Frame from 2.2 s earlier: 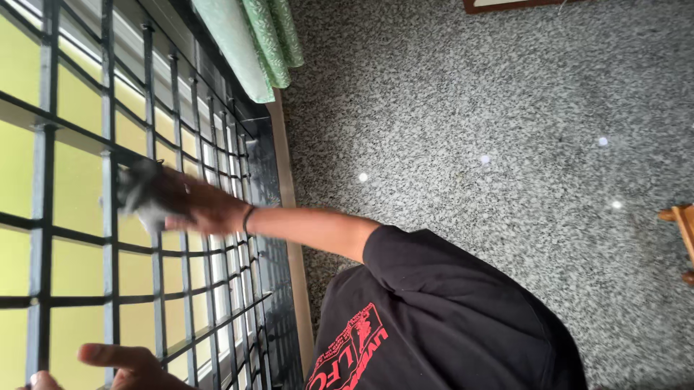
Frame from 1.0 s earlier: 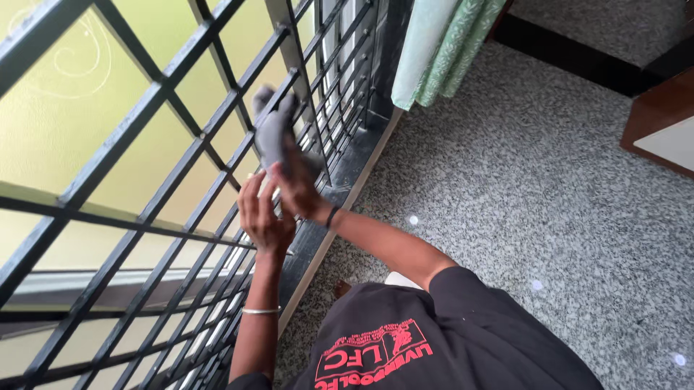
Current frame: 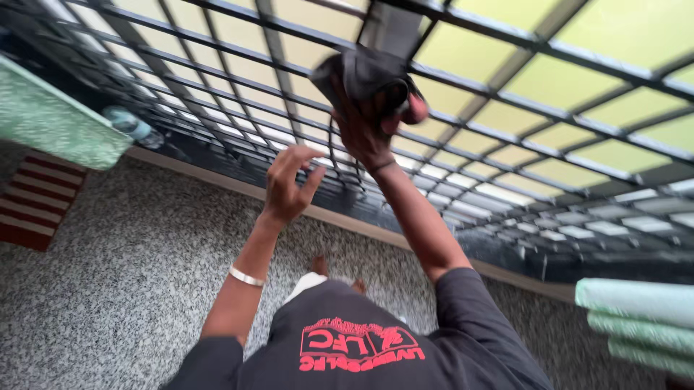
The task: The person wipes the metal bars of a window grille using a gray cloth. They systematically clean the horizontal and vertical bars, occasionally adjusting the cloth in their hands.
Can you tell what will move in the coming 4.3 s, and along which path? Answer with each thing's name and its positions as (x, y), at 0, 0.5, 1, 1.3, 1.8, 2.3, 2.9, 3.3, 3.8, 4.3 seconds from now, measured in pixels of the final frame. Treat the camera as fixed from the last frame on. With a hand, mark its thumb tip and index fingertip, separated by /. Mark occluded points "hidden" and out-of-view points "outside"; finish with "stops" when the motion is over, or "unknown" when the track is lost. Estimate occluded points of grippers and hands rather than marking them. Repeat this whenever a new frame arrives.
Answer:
gray cloth: (369, 85) (338, 84) (341, 85) (413, 127) (393, 131) (309, 112) (332, 97) (332, 100) (335, 108) (328, 104)
left hand: (321, 164)/(317, 155) (216, 144)/(215, 136) (266, 61)/(252, 29) (292, 58)/(253, 59) (298, 73)/(262, 64) (291, 79)/(252, 60) (284, 73)/(266, 56) (281, 71)/(258, 56) (283, 66)/(256, 54) (287, 63)/(256, 50)
right hand: (338, 110)/(344, 81) (324, 107)/(319, 83) (321, 115)/(324, 101) (382, 132)/(397, 116) (361, 129)/(385, 127) (281, 100)/(312, 101) (306, 91)/(336, 88) (301, 95)/(317, 90) (329, 116)/(342, 119) (335, 101)/(342, 95)

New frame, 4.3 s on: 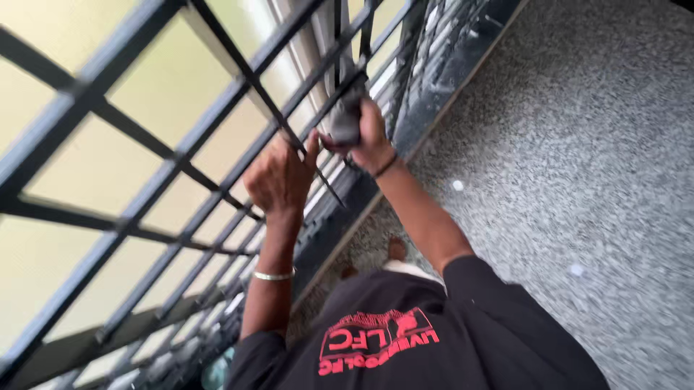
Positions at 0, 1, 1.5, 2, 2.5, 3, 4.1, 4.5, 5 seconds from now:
gray cloth: (346, 119) (336, 148) (350, 119) (357, 109) (345, 140) (370, 145) (399, 71) (382, 91) (338, 152)
left hand: (316, 131)/(285, 162) (316, 127)/(287, 165) (318, 134)/(289, 170) (310, 145)/(283, 176) (313, 143)/(289, 180) (318, 143)/(289, 180) (316, 137)/(291, 181) (307, 148)/(286, 183) (309, 147)/(285, 179)
right hand: (350, 109)/(341, 101) (335, 169)/(331, 162) (363, 133)/(363, 120) (359, 146)/(357, 139) (346, 145)/(335, 138) (385, 132)/(371, 130) (399, 71)/(407, 59) (380, 110)/(374, 102) (334, 170)/(332, 155)

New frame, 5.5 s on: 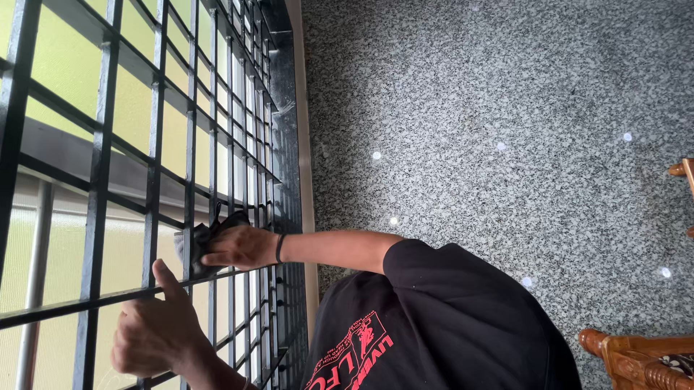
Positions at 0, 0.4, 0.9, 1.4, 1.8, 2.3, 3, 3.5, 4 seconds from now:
gray cloth: (204, 244) (207, 243) (189, 246) (188, 245) (202, 249) (137, 249) (108, 284) (49, 293) (54, 298)
left hand: (159, 277)/(163, 326) (161, 272)/(163, 320) (160, 276)/(161, 326) (158, 270)/(162, 324) (158, 267)/(162, 323) (172, 263)/(156, 320) (160, 299)/(133, 315) (153, 289)/(109, 320) (154, 278)/(149, 317)
right hand: (213, 257)/(208, 257) (228, 251)/(199, 264) (218, 258)/(190, 264) (210, 260)/(185, 267) (231, 248)/(206, 252) (172, 290)/(148, 273) (144, 340)/(97, 326) (91, 346)/(42, 350) (88, 337)/(42, 360)

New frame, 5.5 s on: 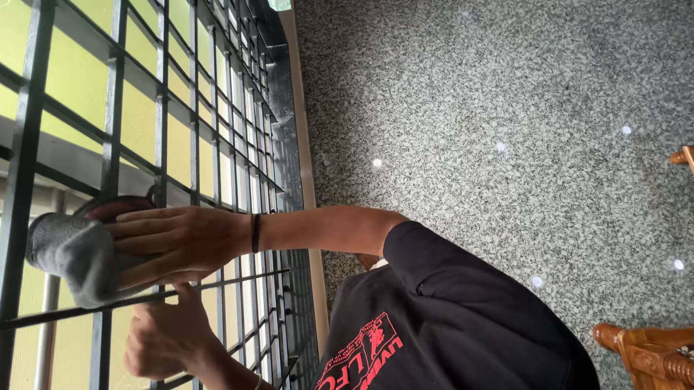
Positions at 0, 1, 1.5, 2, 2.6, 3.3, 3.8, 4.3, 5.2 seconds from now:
gray cloth: (85, 251) (87, 264) (117, 235) (114, 246) (206, 219) (108, 264) (83, 266) (93, 265) (187, 157)
left hand: (172, 276)/(171, 324) (175, 293)/(171, 326) (175, 274)/(170, 325) (170, 278)/(172, 325) (178, 282)/(171, 328) (176, 274)/(171, 326) (175, 274)/(168, 326) (175, 286)/(168, 330) (170, 285)/(173, 331)
right hand: (140, 277)/(108, 288) (136, 279)/(90, 292) (110, 267)/(93, 279) (163, 269)/(132, 273) (233, 215)/(204, 225) (120, 265)/(72, 294) (82, 270)/(76, 283) (108, 253)/(85, 270) (220, 161)/(189, 170)

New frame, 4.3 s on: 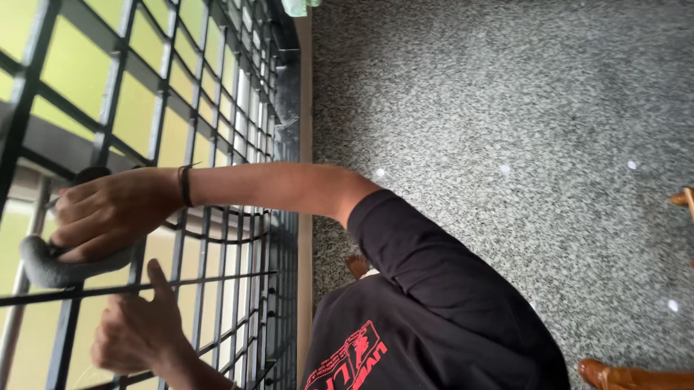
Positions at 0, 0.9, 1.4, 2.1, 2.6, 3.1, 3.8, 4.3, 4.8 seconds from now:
gray cloth: (71, 249) (181, 151) (268, 239) (181, 218) (193, 143) (212, 155) (242, 213) (241, 166) (240, 173)
left hand: (154, 277)/(140, 320) (149, 276)/(146, 322) (148, 280)/(144, 322) (131, 262)/(122, 309) (134, 265)/(128, 317) (141, 259)/(134, 314) (138, 256)/(133, 313) (138, 255)/(134, 314) (136, 253)/(134, 306)
right hand: (88, 239)/(62, 254) (214, 158)/(181, 164) (280, 225)/(246, 229) (199, 242)/(162, 230) (215, 169)/(188, 153) (234, 162)/(194, 153) (252, 221)/(242, 204) (240, 171)/(237, 162) (237, 189)/(220, 166)

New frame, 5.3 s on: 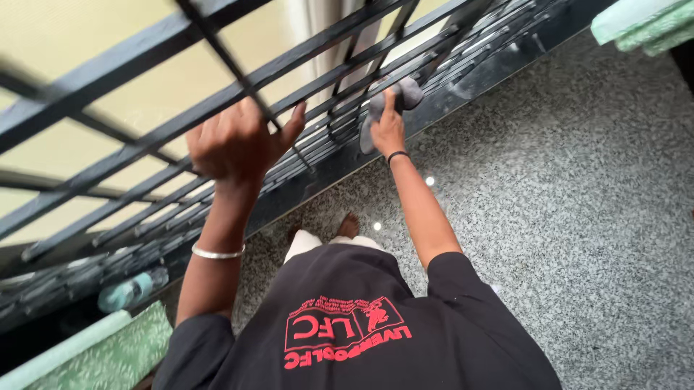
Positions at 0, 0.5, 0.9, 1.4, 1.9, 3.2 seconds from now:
gray cloth: (390, 106) (363, 122) (310, 166) (327, 161) (336, 124) (385, 142)
left hand: (301, 100)/(249, 138) (293, 106)/(249, 131) (294, 107)/(253, 126) (292, 111)/(248, 137) (294, 112)/(247, 137) (281, 122)/(244, 138)
right hand: (377, 119)/(387, 86) (357, 141)/(350, 109) (310, 175)/(308, 143) (335, 172)/(332, 148) (338, 147)/(319, 121) (329, 224)/(357, 180)

